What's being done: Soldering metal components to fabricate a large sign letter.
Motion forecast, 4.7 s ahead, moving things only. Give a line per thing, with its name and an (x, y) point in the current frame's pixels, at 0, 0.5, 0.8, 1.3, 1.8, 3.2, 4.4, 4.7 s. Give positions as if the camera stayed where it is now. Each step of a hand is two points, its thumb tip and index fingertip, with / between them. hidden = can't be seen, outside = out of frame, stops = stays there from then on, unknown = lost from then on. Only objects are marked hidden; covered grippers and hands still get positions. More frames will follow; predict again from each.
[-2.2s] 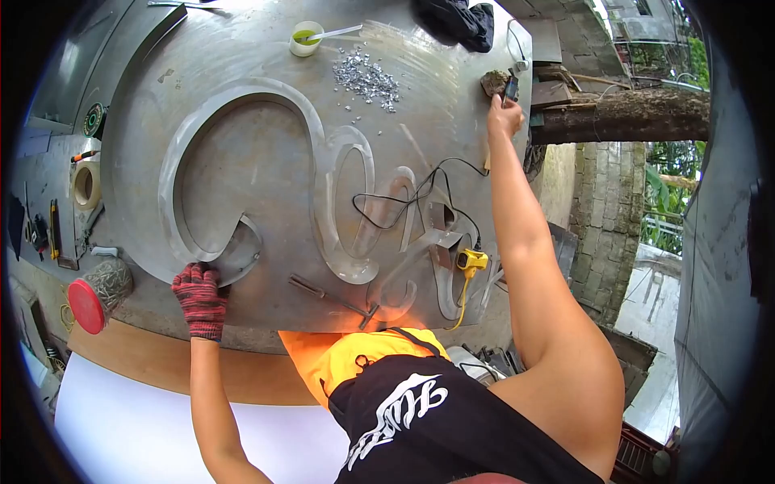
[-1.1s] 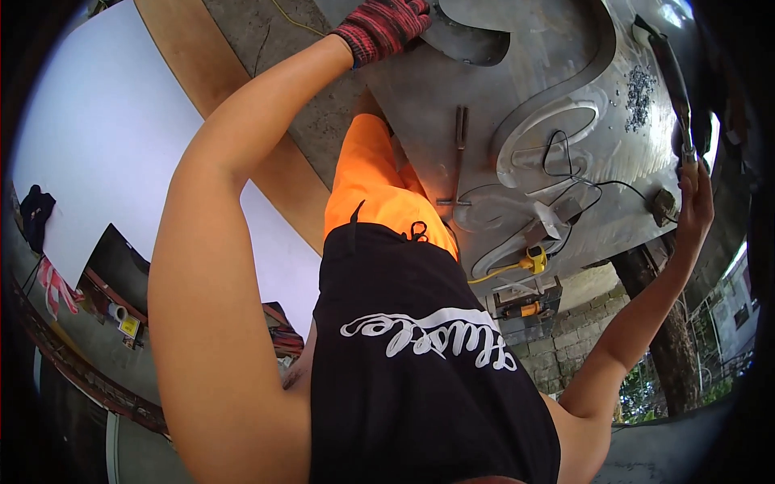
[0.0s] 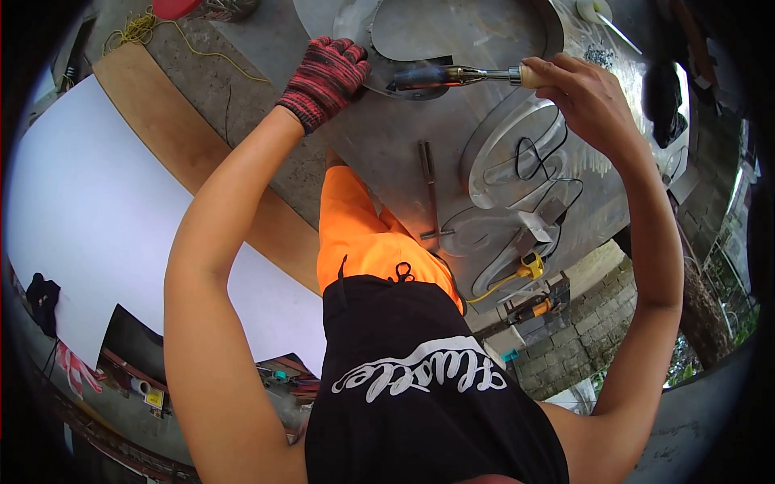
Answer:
soldering iron with wooden handle: (478, 76) (476, 71) (472, 70) (473, 69) (475, 73) (480, 73) (478, 70) (492, 66)
right hand: (542, 86)/(530, 63) (539, 81)/(524, 58) (537, 79)/(522, 56) (537, 77)/(521, 54) (539, 87)/(525, 65) (539, 82)/(525, 62) (541, 76)/(527, 56) (562, 82)/(547, 55)

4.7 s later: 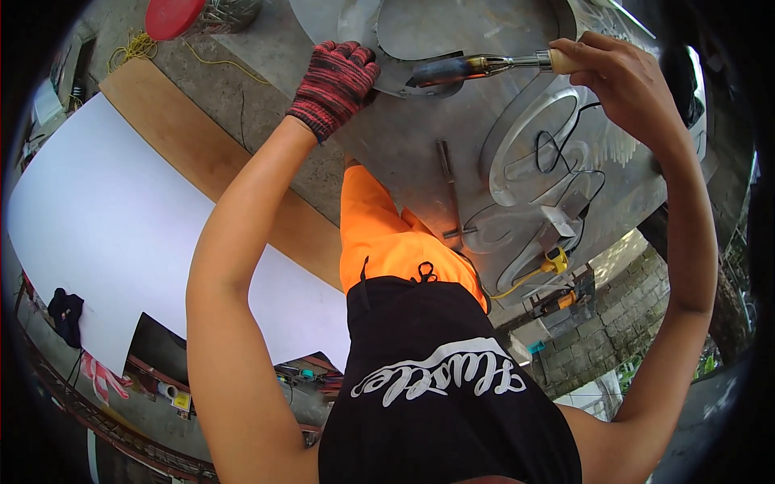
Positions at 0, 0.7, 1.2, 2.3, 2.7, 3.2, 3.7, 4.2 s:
soldering iron with wooden handle: (503, 63) (654, 115) (691, 204) (662, 177) (655, 184) stops
long curved metal strip: (390, 87) (433, 86) outside outside (277, 7) (407, 81) (417, 80) (418, 78)
left hand: (365, 91)/(371, 69) (376, 79)/(369, 72) (353, 85)/(354, 66) (346, 92)/(351, 77) (351, 91)/(353, 76) (362, 82)/(365, 67) (375, 83)/(368, 64) (377, 80)/(369, 65)
right hand: (577, 72)/(560, 45) (675, 166)/(682, 145) (667, 221)/(667, 214) (634, 177)/(633, 180) (647, 197)/(650, 198) (536, 189)/(538, 177) (499, 223)/(498, 215) (493, 230)/(490, 222)

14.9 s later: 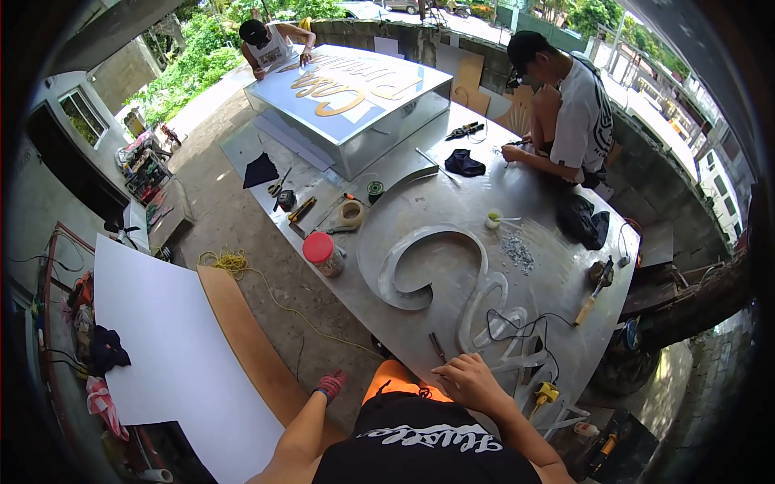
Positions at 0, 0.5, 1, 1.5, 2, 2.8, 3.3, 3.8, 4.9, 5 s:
left hand: (345, 376)/(341, 370) (348, 361)/(346, 357) (340, 376)/(338, 372) (347, 374)/(346, 370) (350, 365)/(355, 361) (347, 381)/(349, 380) (358, 372)/(357, 368) (359, 310)/(351, 306) (376, 294)/(364, 276) (378, 293)/(365, 276)
right hand: (441, 383)/(437, 373) (450, 374)/(446, 364) (455, 378)/(452, 370) (457, 377)/(455, 370) (460, 380)/(459, 371) (454, 388)/(453, 380) (459, 386)/(459, 379) (454, 362)/(453, 356) (453, 337)/(451, 335) (454, 335)/(453, 332)

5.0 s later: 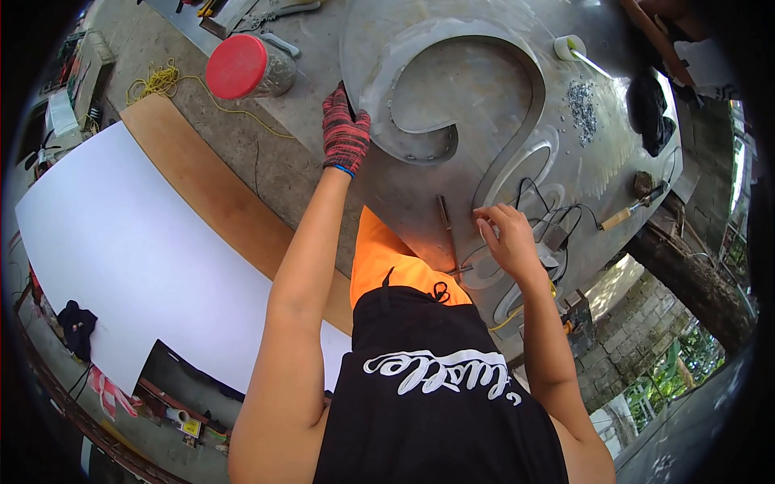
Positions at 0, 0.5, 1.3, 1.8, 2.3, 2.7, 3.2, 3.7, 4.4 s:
long curved metal strip: (341, 58) (319, 82) outside outside outside outside (331, 14) (335, 19) (328, 37)
left hand: (362, 112)/(342, 82) (366, 108)/(342, 81) (349, 123)/(330, 102) (324, 211)/(318, 198) (318, 196)/(311, 179) (322, 174)/(310, 155) (356, 118)/(334, 101) (372, 125)/(351, 112) (346, 160)/(332, 143)
right hand: (482, 222)/(480, 214) (474, 226)/(473, 218) (469, 252)/(468, 243) (467, 276)/(467, 268) (480, 280)/(480, 275) (477, 242)/(482, 237) (475, 227)/(481, 226) (477, 230)/(482, 230) (477, 240)/(486, 230)

